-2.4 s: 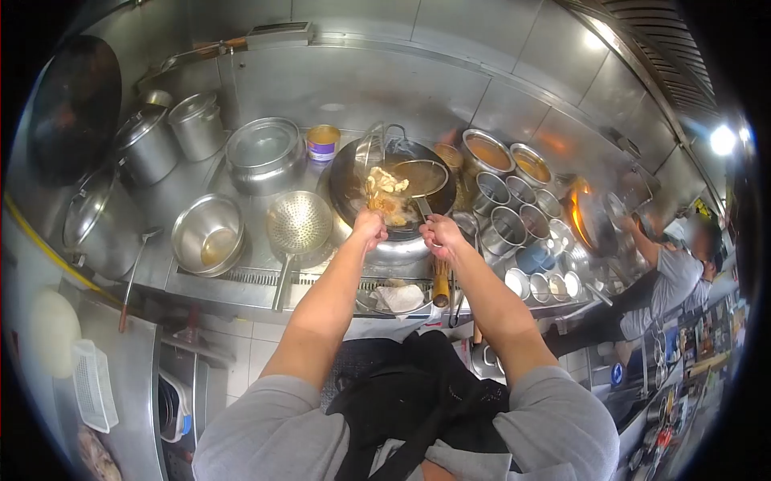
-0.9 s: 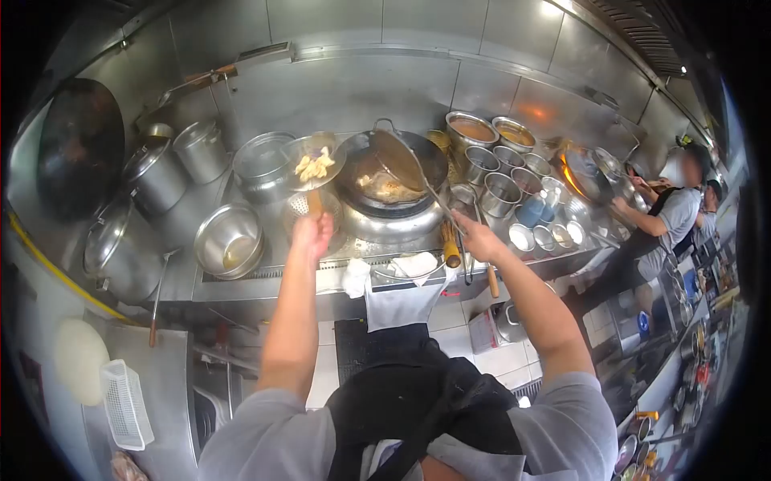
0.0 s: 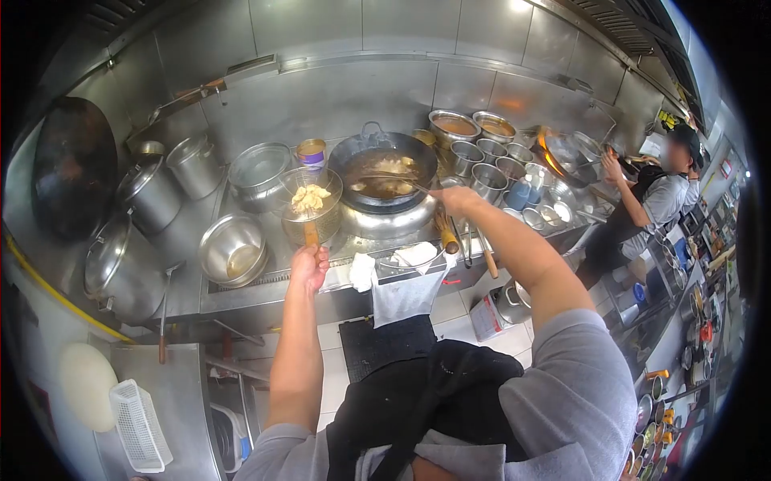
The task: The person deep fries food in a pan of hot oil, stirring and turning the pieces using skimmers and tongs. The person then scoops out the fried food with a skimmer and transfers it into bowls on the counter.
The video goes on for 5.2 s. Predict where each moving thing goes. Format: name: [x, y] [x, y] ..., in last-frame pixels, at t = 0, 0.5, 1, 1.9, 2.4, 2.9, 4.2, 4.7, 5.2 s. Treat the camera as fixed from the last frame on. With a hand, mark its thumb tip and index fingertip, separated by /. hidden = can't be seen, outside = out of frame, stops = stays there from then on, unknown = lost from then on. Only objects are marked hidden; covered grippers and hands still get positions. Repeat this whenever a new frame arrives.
wire spider strainer with wooden handle: [310, 209] [308, 216] [309, 226] [317, 233] [319, 229] [316, 233] [281, 241] [307, 232] [325, 230]
fine mesh skimmer with metal handle: [392, 179] [384, 171] [362, 181] [366, 153] [435, 159] [385, 176] stops
golden fried food pieces: [310, 197] [311, 203] [312, 215] [324, 215] [323, 214] [317, 220] [284, 228] [314, 219] [330, 215]
left hand: [315, 241]/[317, 240] [315, 255]/[316, 252] [315, 265]/[313, 261] [321, 266]/[321, 263] [322, 263]/[326, 263] [320, 269]/[323, 268] [281, 283]/[284, 281] [292, 265]/[295, 264] [318, 265]/[321, 265]
right hand: [455, 203]/[431, 186] [443, 203]/[419, 183] [430, 214]/[403, 192] [427, 223]/[412, 195] [428, 224]/[437, 195] [382, 194]/[381, 188] [337, 232]/[353, 203] [496, 447]/[498, 446] [526, 373]/[520, 366]

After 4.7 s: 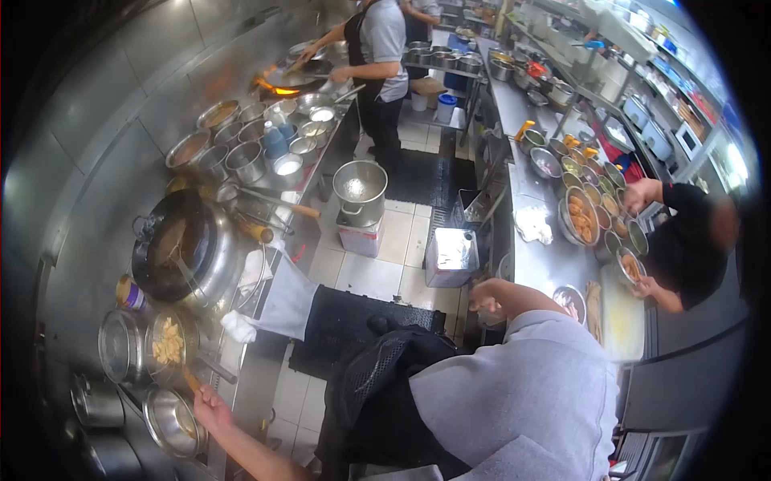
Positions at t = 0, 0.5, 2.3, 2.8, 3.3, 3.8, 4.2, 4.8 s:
wire spider strainer with wooden handle: [176, 356] [182, 339] [148, 244] [518, 182] [581, 206] [541, 190] [495, 185] [496, 182]
golden fried food pieces: [167, 343] [172, 325] [159, 215] [510, 147] [564, 180] [533, 163] [490, 163] [490, 164]
left hand: [197, 387]/[198, 384] [208, 365]/[210, 363] [179, 325]/[194, 323] [492, 236]/[492, 234] [559, 244]/[558, 243] [514, 237]/[514, 237] [473, 237]/[474, 236] [470, 237]/[470, 236]
right hand: [472, 305]/[473, 302] [424, 241]/[413, 242] [484, 326]/[485, 314] [560, 366]/[559, 353] [561, 389]/[561, 377] [543, 395]/[545, 386] [537, 392]/[539, 384] [530, 402]/[532, 395]

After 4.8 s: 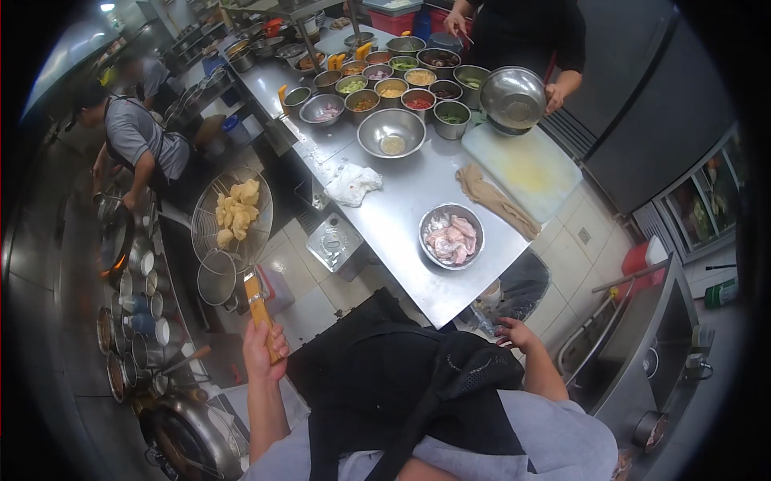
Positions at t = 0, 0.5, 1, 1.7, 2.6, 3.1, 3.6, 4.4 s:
wire spider strainer with wooden handle: [237, 244] [251, 239] [331, 159] [368, 116] [163, 297] [170, 480] outside hidden
golden fried food pieces: [237, 210] [251, 204] [329, 125] [392, 133] stops
left hand: [262, 318]/[264, 312] [269, 313]/[272, 304] [329, 227]/[327, 226] [355, 202]/[350, 181] [223, 322]/[210, 322] outside outside [222, 470]/[217, 465]
right hand: [499, 329]/[497, 317] [510, 328]/[508, 317] [505, 215]/[501, 211] [484, 209]/[479, 206] [289, 460]/[282, 465] [341, 308]/[338, 306] [276, 311]/[273, 310] [356, 330]/[346, 313]

